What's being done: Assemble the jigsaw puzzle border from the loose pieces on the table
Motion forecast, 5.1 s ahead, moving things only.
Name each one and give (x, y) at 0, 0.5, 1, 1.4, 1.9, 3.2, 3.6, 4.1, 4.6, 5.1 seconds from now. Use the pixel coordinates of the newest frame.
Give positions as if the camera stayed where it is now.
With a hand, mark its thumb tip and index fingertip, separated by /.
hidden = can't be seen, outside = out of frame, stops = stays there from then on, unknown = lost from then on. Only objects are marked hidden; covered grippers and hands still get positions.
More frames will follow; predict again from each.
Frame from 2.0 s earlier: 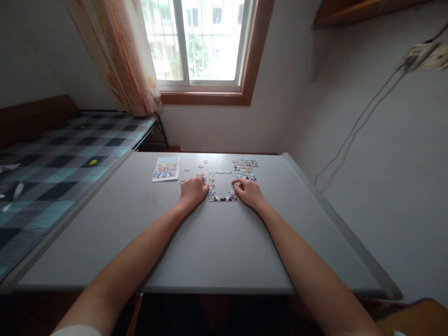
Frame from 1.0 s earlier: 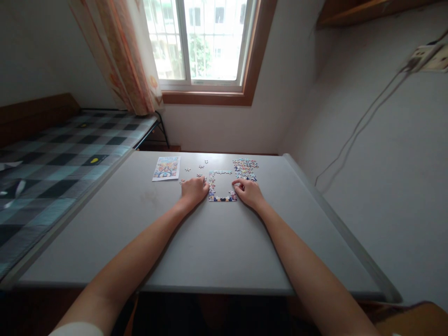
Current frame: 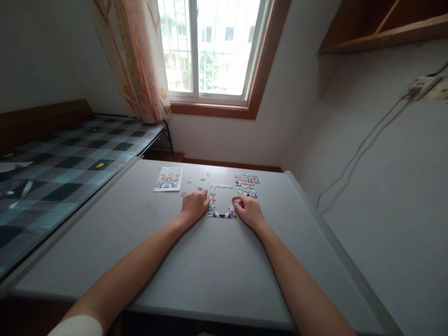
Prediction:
left hand: (208, 196)/(207, 192) (213, 200)/(214, 200) (214, 204)/(217, 203) (215, 204)/(219, 203) (204, 194)/(205, 188) (204, 194)/(205, 190) (199, 193)/(198, 182) (200, 193)/(200, 188) stops

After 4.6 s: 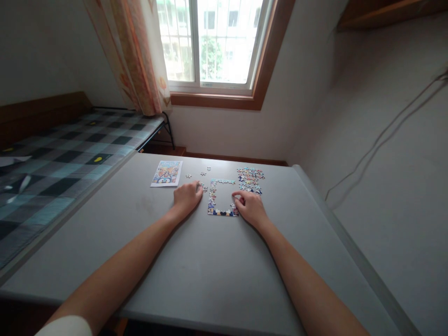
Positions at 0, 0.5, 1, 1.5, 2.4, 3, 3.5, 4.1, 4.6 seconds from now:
small jigsaw piece: (199, 184) (199, 184) (199, 184) (198, 185) (224, 197) stops
left hand: (201, 187)/(199, 185) (202, 186)/(200, 185) (201, 186)/(199, 185) (201, 187)/(199, 185) (222, 199)/(223, 199) stops
right hand: (236, 199)/(232, 197) (236, 199)/(232, 197) (236, 199)/(232, 197) (236, 199)/(232, 197) (227, 200)/(223, 198) (229, 197)/(226, 196) (228, 199)/(226, 195) (229, 197)/(226, 195) (231, 197)/(227, 196)

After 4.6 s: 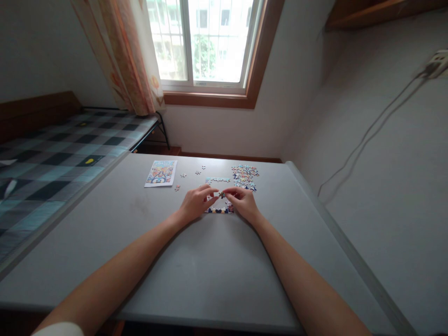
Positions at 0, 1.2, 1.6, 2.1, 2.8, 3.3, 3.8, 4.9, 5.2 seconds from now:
small jigsaw piece: (222, 194) (215, 189) (219, 193) (219, 193) (219, 193) (219, 193) (221, 193) (225, 191) (231, 189)
right hand: (226, 194)/(223, 193) (225, 194)/(222, 193) (224, 195)/(223, 195) (224, 195)/(223, 196) (223, 195)/(223, 197) (222, 196)/(223, 198) (224, 193)/(222, 191) (228, 191)/(226, 190) (235, 188)/(232, 188)

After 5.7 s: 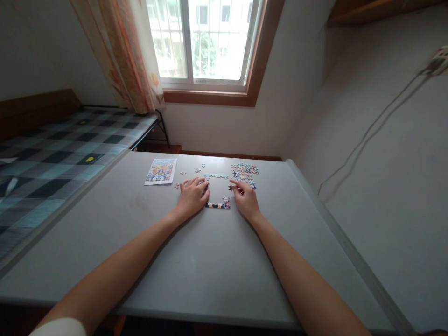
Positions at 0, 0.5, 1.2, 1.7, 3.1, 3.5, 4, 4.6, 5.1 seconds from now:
left hand: (208, 190)/(210, 185) (212, 193)/(214, 186) (220, 207)/(226, 204) stops
right hand: (234, 187)/(229, 182) (232, 189)/(227, 187) (230, 190)/(226, 188) (229, 192)/(224, 191) (227, 193)/(224, 191) (230, 192)/(226, 190) (228, 193)/(226, 192) (227, 194)/(224, 191) (232, 191)/(228, 189)

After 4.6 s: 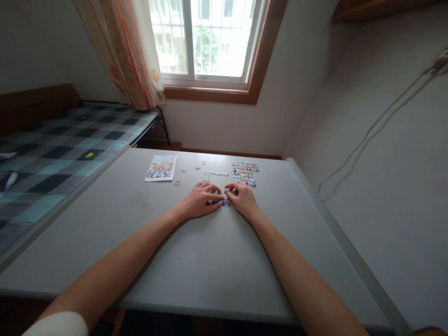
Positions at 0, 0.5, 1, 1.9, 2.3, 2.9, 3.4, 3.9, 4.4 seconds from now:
left hand: (220, 204)/(226, 201) (220, 204)/(226, 201) (206, 185)/(207, 181) (202, 184)/(202, 178) (200, 185)/(201, 179) stops
right hand: (227, 192)/(225, 189) (232, 188)/(228, 187) stops

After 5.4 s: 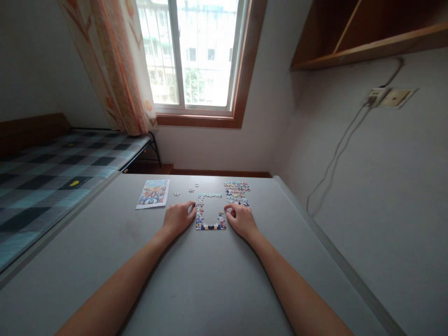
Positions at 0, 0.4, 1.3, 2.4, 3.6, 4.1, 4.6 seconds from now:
left hand: (195, 208)/(195, 205) (195, 208)/(195, 205) (195, 208)/(195, 205) (196, 208)/(194, 205) (199, 212)/(193, 219) stops

